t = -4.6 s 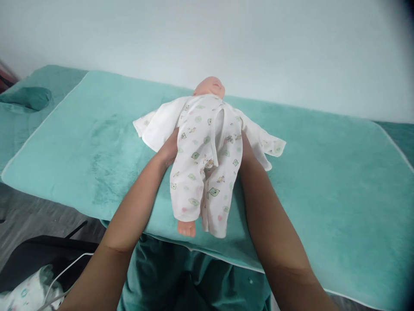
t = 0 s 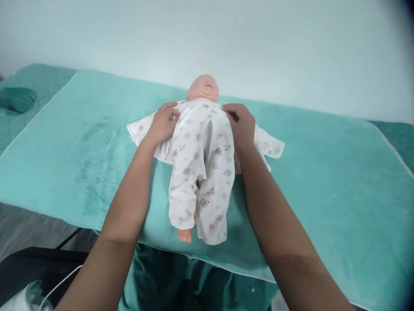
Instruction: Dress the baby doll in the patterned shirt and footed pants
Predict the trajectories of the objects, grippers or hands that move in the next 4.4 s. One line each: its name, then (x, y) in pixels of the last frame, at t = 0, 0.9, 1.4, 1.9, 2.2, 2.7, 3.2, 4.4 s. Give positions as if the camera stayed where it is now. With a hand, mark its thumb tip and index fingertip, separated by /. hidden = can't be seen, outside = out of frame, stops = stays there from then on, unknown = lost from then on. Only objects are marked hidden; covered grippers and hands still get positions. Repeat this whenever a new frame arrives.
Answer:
white patterned baby pants: (203, 165) (202, 166) (201, 166) (199, 170) (199, 168) (198, 170) (198, 172) (196, 174)
left hand: (179, 119)/(180, 120) (181, 112)/(187, 106) (178, 121)/(184, 112) (167, 213)/(175, 205) (177, 229)/(182, 214) (179, 227)/(183, 217) (174, 230)/(177, 225) (152, 235)/(153, 229)
right hand: (225, 114)/(221, 114) (222, 110)/(225, 112) (223, 119)/(218, 111) (199, 239)/(201, 224) (194, 228)/(190, 223) (191, 232)/(189, 234) (192, 242)/(189, 243) (188, 245)/(188, 247)

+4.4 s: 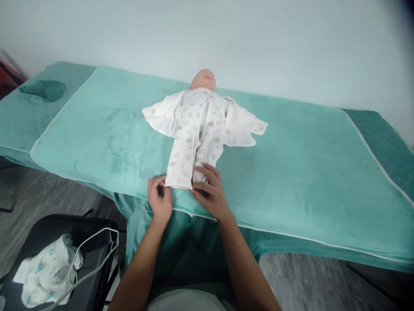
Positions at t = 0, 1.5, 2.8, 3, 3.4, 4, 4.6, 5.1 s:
left hand: (166, 185)/(166, 179) (197, 191)/(200, 189) (199, 154)/(200, 144) (200, 156)/(202, 146) (191, 176)/(201, 168) (186, 190)/(191, 186) (187, 187)/(190, 179) (181, 184)/(187, 179)
right hand: (192, 188)/(192, 189) (216, 197)/(216, 195) (213, 195)/(213, 195) (213, 195)/(213, 195) (214, 195)/(214, 198) (213, 194)/(213, 197) (203, 190)/(201, 178) (213, 186)/(207, 178)

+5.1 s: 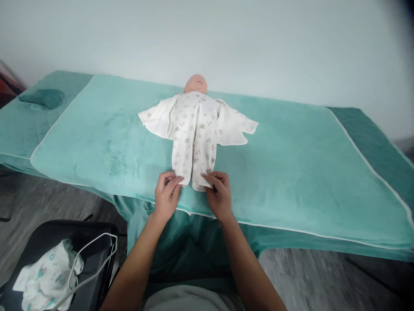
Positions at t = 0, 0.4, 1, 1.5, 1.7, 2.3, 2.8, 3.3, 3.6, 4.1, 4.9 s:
white patterned baby shirt: (160, 117) (160, 117) (160, 117) (160, 117) (160, 117) (160, 117) (174, 117) (197, 112) (198, 115) (195, 114) (199, 110)
left hand: (178, 183)/(183, 179) (185, 184)/(188, 178) (172, 174)/(175, 168) (177, 143)/(180, 138) (177, 143)/(181, 137) (175, 146)/(177, 148) (153, 130)/(152, 125) (155, 128)/(154, 128) (155, 128)/(154, 127) (176, 113)/(179, 113) (195, 90)/(204, 84)
right hand: (208, 184)/(202, 176) (199, 184)/(196, 175) (214, 181)/(210, 177) (210, 146)/(207, 149) (210, 145)/(208, 147) (215, 147)/(213, 150) (234, 132)/(238, 131) (206, 129)/(203, 123) (218, 136)/(215, 134) (220, 120)/(223, 131) (207, 91)/(206, 94)

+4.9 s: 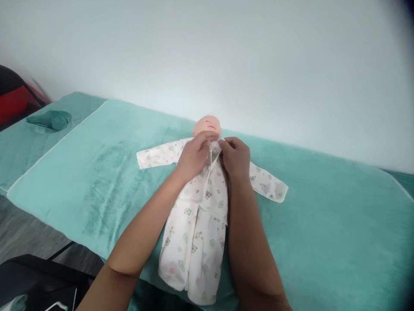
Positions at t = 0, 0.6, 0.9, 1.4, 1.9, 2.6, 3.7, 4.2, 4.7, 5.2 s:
left hand: (204, 143)/(216, 138) (206, 135)/(207, 139) (208, 136)/(209, 139) (207, 137)/(209, 140) (205, 140)/(209, 137) (202, 142)/(209, 139) (205, 155)/(206, 156) (207, 154)/(206, 158) (207, 155)/(205, 160) (203, 157)/(204, 157)
right hand: (221, 142)/(219, 146) (216, 138)/(214, 139) (218, 136)/(217, 138) (212, 140)/(209, 141) (208, 143)/(210, 139) (217, 144)/(214, 140) (214, 160)/(212, 157) (213, 159)/(211, 155) (204, 164)/(209, 156) (212, 158)/(216, 164)

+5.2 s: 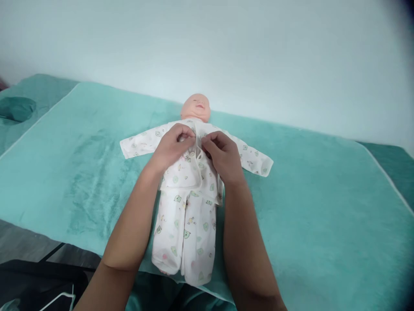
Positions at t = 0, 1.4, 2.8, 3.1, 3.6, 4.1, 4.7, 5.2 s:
left hand: (192, 139)/(194, 140) (195, 157)/(191, 159) (198, 156)/(194, 156) (199, 155)/(194, 153) (200, 155)/(196, 152) (198, 155)/(195, 148) (195, 155)/(194, 149) (193, 157)/(194, 151)
right hand: (202, 139)/(206, 146) (205, 151)/(210, 158) (200, 151)/(201, 155) (201, 149)/(200, 155) (193, 161)/(200, 156) stops

